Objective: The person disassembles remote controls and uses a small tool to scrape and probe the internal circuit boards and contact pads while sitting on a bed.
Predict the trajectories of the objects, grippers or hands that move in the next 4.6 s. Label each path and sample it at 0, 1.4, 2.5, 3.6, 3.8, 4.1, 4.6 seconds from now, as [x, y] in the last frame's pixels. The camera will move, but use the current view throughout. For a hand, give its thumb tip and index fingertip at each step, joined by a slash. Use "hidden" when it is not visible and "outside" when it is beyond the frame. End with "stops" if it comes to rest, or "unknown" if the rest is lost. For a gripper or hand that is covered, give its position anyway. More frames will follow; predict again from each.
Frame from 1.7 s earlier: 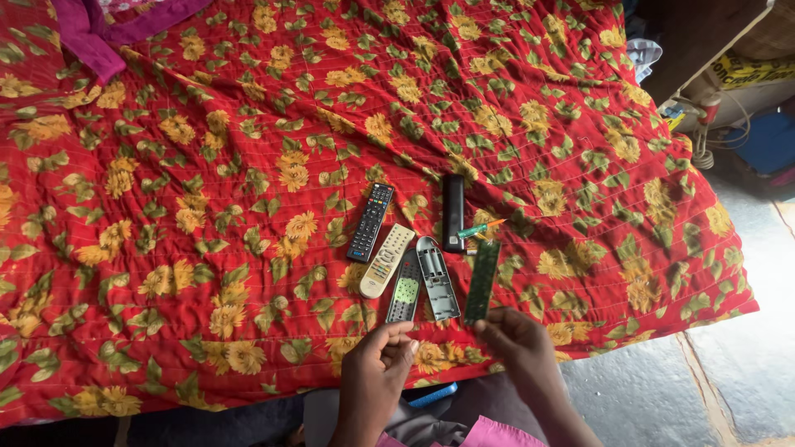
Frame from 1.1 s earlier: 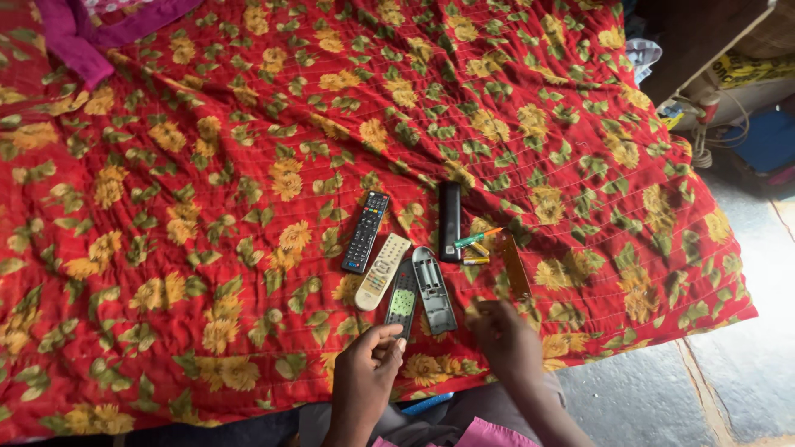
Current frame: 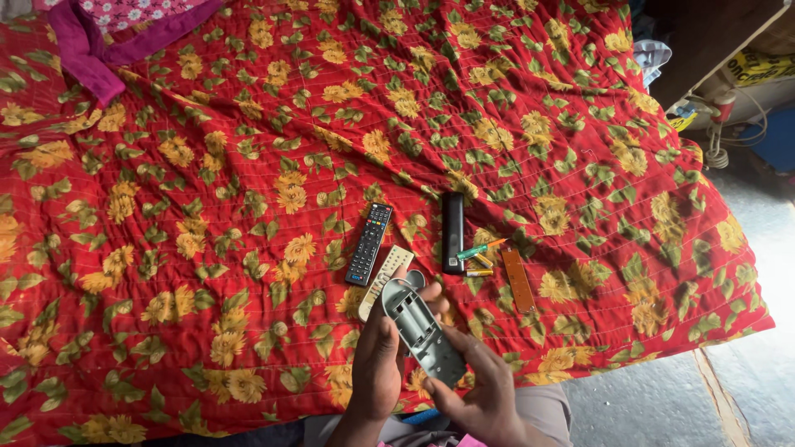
grey remote back shell: [422, 333] [444, 405] [425, 413] [425, 418] [421, 418] [419, 403] [434, 410]
left hand: [384, 320]/[401, 274] [413, 414]/[437, 331] [393, 358]/[422, 302] [425, 351]/[438, 305] [412, 344]/[439, 306] [398, 337]/[432, 306] [424, 349]/[439, 306]
right hand: [428, 380]/[446, 328] [458, 430]/[466, 359] [483, 334]/[493, 282] [455, 343]/[456, 328] [460, 340]/[456, 330] [528, 290]/[506, 276] [451, 324]/[456, 313]

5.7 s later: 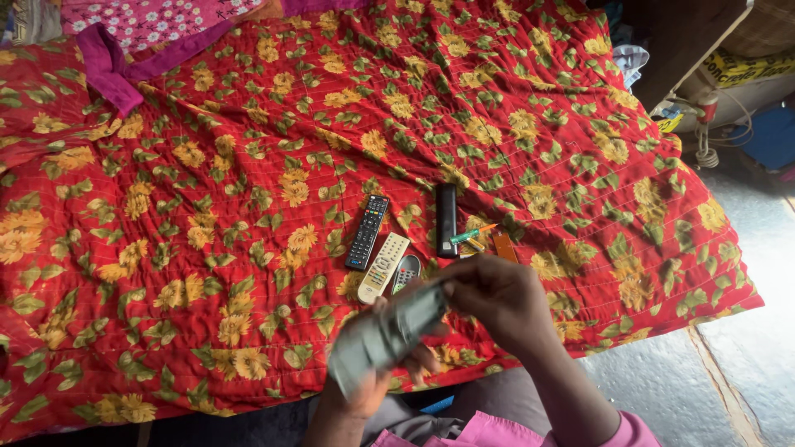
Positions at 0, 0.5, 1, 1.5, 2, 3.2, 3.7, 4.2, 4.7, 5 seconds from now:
grey remote back shell: [388, 335] [361, 316] [344, 314] [370, 321] [363, 319] [331, 310] [326, 311] [331, 310] [338, 315] [339, 310]
left hand: [372, 305]/[423, 300] [327, 315]/[350, 240] [295, 294]/[343, 257] [352, 308]/[391, 276] [329, 290]/[373, 268] [295, 299]/[345, 259] [285, 300]/[335, 263] [289, 294]/[341, 260] [315, 315]/[358, 271] [313, 299]/[350, 265]
right hand: [448, 287]/[443, 276] [427, 315]/[426, 312] [425, 314]/[415, 309] [411, 365]/[424, 345] [428, 357]/[422, 358] [415, 367]/[428, 358] [395, 395]/[376, 372] [427, 372]/[429, 377] [398, 387]/[388, 357] [408, 369]/[394, 336]

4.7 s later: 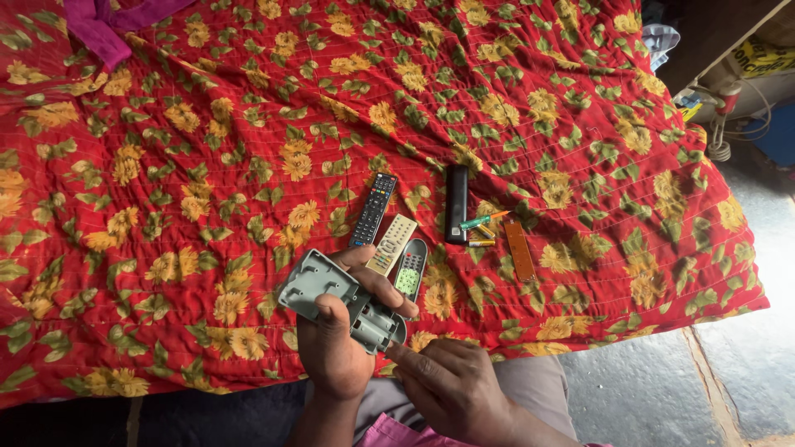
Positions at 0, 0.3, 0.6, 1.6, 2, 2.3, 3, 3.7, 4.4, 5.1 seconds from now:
grey remote back shell: [345, 303] [346, 296] [338, 298] [363, 310] [332, 303] [343, 311] [356, 300] [382, 302] [420, 268] [423, 273]
green and orange screwdriver: [483, 220] [483, 220] [483, 220] [483, 220] [483, 220] [475, 225] [499, 336] [451, 353] [473, 310] [476, 325]
left hand: [322, 304]/[367, 255] [319, 285]/[358, 247] [301, 287]/[350, 244] [304, 341]/[392, 258] [266, 316]/[344, 246] [276, 311]/[363, 252] [289, 284]/[386, 243] [326, 249]/[418, 232] [378, 263]/[418, 226] [386, 272]/[424, 241]
right hand: [403, 375]/[395, 346] [414, 357]/[401, 323] [408, 357]/[416, 303] [402, 437]/[376, 352] [427, 364]/[411, 349] [485, 230]/[478, 215] [553, 328]/[549, 325] [421, 394]/[423, 359] [433, 325]/[451, 299] [436, 331]/[452, 306]

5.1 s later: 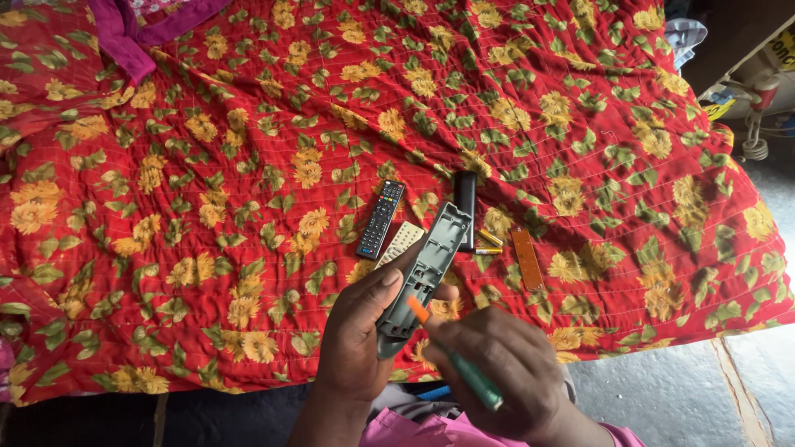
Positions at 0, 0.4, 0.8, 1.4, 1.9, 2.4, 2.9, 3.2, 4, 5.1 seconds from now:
grey remote back shell: [424, 279] [421, 281] [420, 281] [419, 281] [417, 280] [417, 280] [415, 274] [403, 268] [395, 267] [395, 266]
green and orange screwdriver: [452, 351] [439, 369] [449, 355] [447, 349] [434, 362] [443, 358] [442, 367] [419, 383] [451, 353] [443, 358]
left hand: [386, 279]/[426, 247] [384, 275]/[425, 245] [381, 272]/[428, 247] [379, 277]/[426, 248] [375, 273]/[425, 248] [379, 278]/[421, 248] [376, 271]/[414, 239] [366, 268]/[403, 234] [352, 266]/[393, 232] [355, 265]/[390, 230]
right hand: [433, 340]/[448, 317] [411, 384]/[422, 350] [411, 365]/[424, 337] [417, 346]/[430, 321] [413, 373]/[415, 342] [427, 345]/[439, 324] [420, 367]/[430, 347] [398, 381]/[405, 362] [433, 347]/[438, 336] [426, 346]/[433, 334]

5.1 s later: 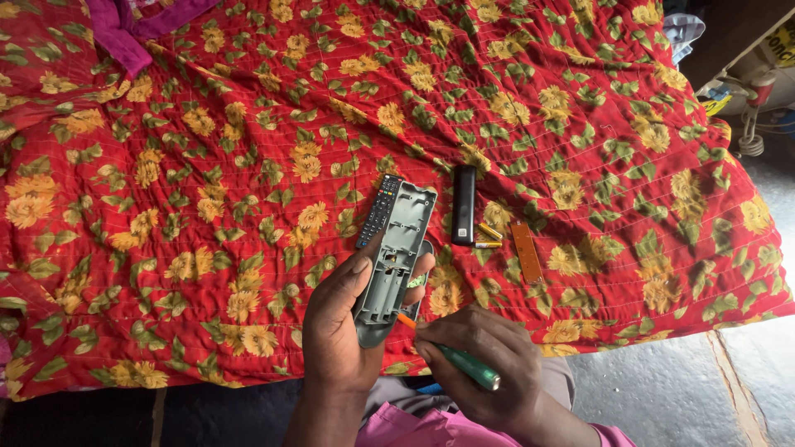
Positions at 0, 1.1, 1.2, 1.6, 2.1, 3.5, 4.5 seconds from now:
green and orange screwdriver: [445, 349] [457, 368] [453, 367] [445, 363] [443, 365] [448, 362] [465, 340]
right hand: [426, 344]/[433, 332] [433, 366]/[439, 355] [431, 366]/[435, 353] [429, 356]/[434, 345] [423, 365]/[427, 352] [425, 354]/[434, 341] [439, 334]/[448, 321]

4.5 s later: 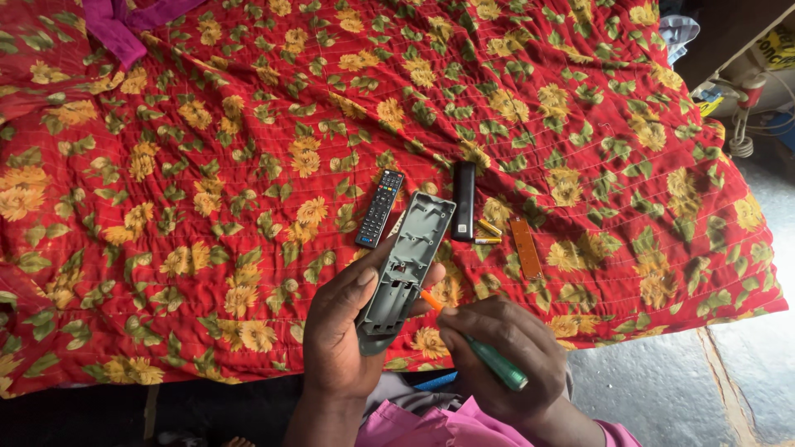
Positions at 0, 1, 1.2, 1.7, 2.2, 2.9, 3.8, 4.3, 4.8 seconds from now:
grey remote back shell: [405, 272] [407, 282] [410, 287] [412, 299] [412, 296] [410, 292] [408, 286] stops
green and orange screwdriver: [470, 338] [478, 339] [460, 357] [487, 363] [464, 366] [461, 361] [483, 350] [475, 343] [493, 364]
left hand: [363, 273]/[398, 234] [362, 285]/[405, 246] [368, 291]/[412, 253] [363, 310]/[401, 273] [364, 305]/[413, 266] [367, 300]/[406, 260] [361, 290]/[401, 252] [360, 289]/[400, 250] [354, 292]/[391, 252]
right hand: [443, 332]/[452, 319] [456, 330]/[470, 308] [434, 358]/[446, 333] [463, 351]/[477, 339] [437, 365]/[452, 344] [435, 354]/[448, 337] [459, 347]/[472, 327] [457, 336]/[463, 322] [466, 352]/[473, 341]

